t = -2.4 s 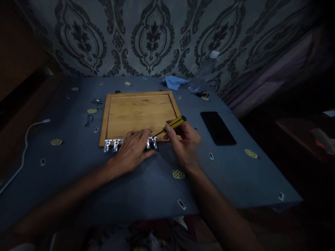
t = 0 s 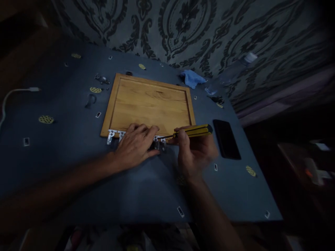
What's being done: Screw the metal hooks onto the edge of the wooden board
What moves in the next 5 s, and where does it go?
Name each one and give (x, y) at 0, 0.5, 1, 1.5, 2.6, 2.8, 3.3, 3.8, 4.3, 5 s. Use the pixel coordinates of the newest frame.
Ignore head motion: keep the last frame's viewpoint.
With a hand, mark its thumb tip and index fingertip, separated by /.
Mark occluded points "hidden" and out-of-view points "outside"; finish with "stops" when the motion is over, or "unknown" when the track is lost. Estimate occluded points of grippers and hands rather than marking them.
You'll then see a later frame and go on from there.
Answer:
yellow and black screwdriver: (187, 132) (183, 132) (178, 132) (179, 131) (177, 127) (174, 127) (173, 130) (174, 131) (178, 132) (171, 137)
left hand: (159, 149)/(157, 134) (158, 150)/(157, 134) (158, 149)/(157, 134) (157, 151)/(156, 135) (149, 148)/(149, 131) (150, 148)/(148, 132) stops
right hand: (176, 133)/(176, 132) (172, 131)/(175, 134) (165, 134)/(166, 131) (167, 131)/(169, 132) (167, 126)/(166, 126) (165, 127)/(164, 127) (159, 130)/(162, 130) (159, 132)/(160, 134) (165, 133)/(165, 132) (156, 138)/(156, 133)

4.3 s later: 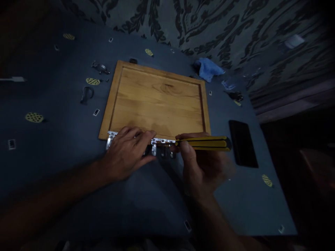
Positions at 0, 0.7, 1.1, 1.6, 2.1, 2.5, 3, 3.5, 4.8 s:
yellow and black screwdriver: (195, 143) (188, 152) (191, 148) (188, 147) (188, 144) (197, 145) (184, 142) (171, 141) (185, 142)
left hand: (154, 151)/(155, 135) (156, 152)/(155, 135) (155, 152)/(155, 136) (155, 152)/(155, 136) (147, 154)/(149, 131) (144, 154)/(149, 132) (144, 152)/(148, 132) stops
right hand: (178, 142)/(177, 140) (166, 150)/(166, 145) (172, 147)/(171, 142) (170, 146)/(170, 146) (173, 140)/(174, 146) (182, 141)/(181, 140) (168, 140)/(167, 140) (150, 137)/(160, 143) (167, 141)/(165, 138)

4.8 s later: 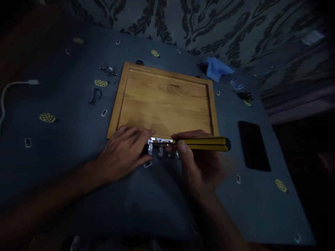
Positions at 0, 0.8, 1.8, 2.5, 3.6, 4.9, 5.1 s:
yellow and black screwdriver: (194, 143) (181, 147) (187, 144) (170, 141) (173, 142) (164, 140) (172, 143)
left hand: (151, 151)/(154, 134) (152, 152)/(153, 136) (138, 152)/(145, 128) (140, 152)/(146, 128) (139, 152)/(145, 128) (140, 155)/(146, 130) (136, 158)/(142, 131)
right hand: (175, 142)/(174, 139) (160, 147)/(165, 143) (167, 142)/(168, 144) (153, 139)/(152, 142) (154, 139)/(158, 145) (148, 142)/(145, 145) (158, 141)/(155, 147)

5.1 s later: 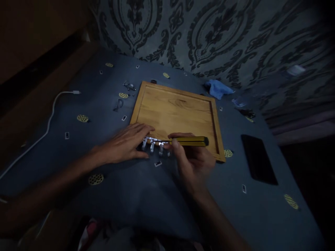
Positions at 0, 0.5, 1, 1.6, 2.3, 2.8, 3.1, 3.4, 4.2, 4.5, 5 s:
yellow and black screwdriver: (183, 141) (172, 134) (166, 134) (174, 135) (165, 138) (167, 139) (166, 139) (165, 135) (165, 134) (165, 137) (161, 134)
right hand: (172, 138)/(169, 144) (161, 134)/(157, 138) (151, 132)/(155, 135) (159, 133)/(161, 139) (151, 138)/(152, 141) (154, 139)/(156, 146) (154, 138)/(154, 142) (154, 137)/(155, 144) (151, 137)/(150, 138) (149, 134)/(152, 135) (144, 137)/(149, 138)

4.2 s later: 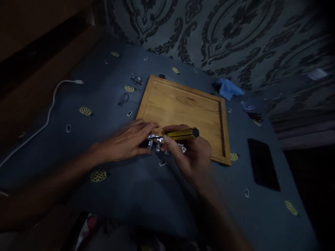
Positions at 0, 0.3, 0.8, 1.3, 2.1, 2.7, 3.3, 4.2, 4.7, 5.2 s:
yellow and black screwdriver: (177, 135) (178, 137) (174, 134) (176, 134) (222, 136) (222, 142) (216, 137) (184, 123) stops
left hand: (152, 150)/(161, 131) (151, 150)/(161, 131) (152, 151)/(158, 134) (155, 152)/(157, 134) (153, 154)/(161, 130) (142, 117)/(143, 111) (142, 118)/(142, 114) (135, 109)/(134, 108) (118, 89)/(118, 89) (124, 96)/(119, 97)
right hand: (162, 136)/(160, 137) (160, 133)/(163, 135) (155, 137)/(160, 137) (158, 142)/(159, 136) (201, 129)/(203, 131) (213, 134)/(213, 132) (216, 132)/(219, 130) (213, 132)/(207, 121) (231, 133)/(219, 130) (225, 137)/(214, 134)

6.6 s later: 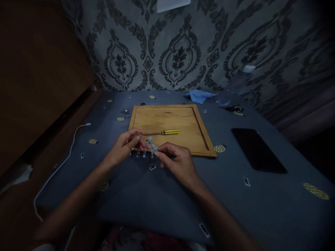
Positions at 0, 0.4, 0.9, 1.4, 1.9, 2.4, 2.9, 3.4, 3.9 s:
silver metal hook: (152, 144) (153, 149) (185, 159) (194, 159) (189, 156) (188, 153) stops
left hand: (147, 136)/(147, 137) (146, 138)/(146, 135) (158, 148)/(162, 142) (174, 154)/(179, 147) (179, 162)/(185, 147) stops
right hand: (153, 151)/(155, 154) (154, 158)/(157, 161) (182, 164)/(184, 171) (193, 160)/(194, 167) (186, 161)/(188, 166) (184, 156)/(186, 162) stops

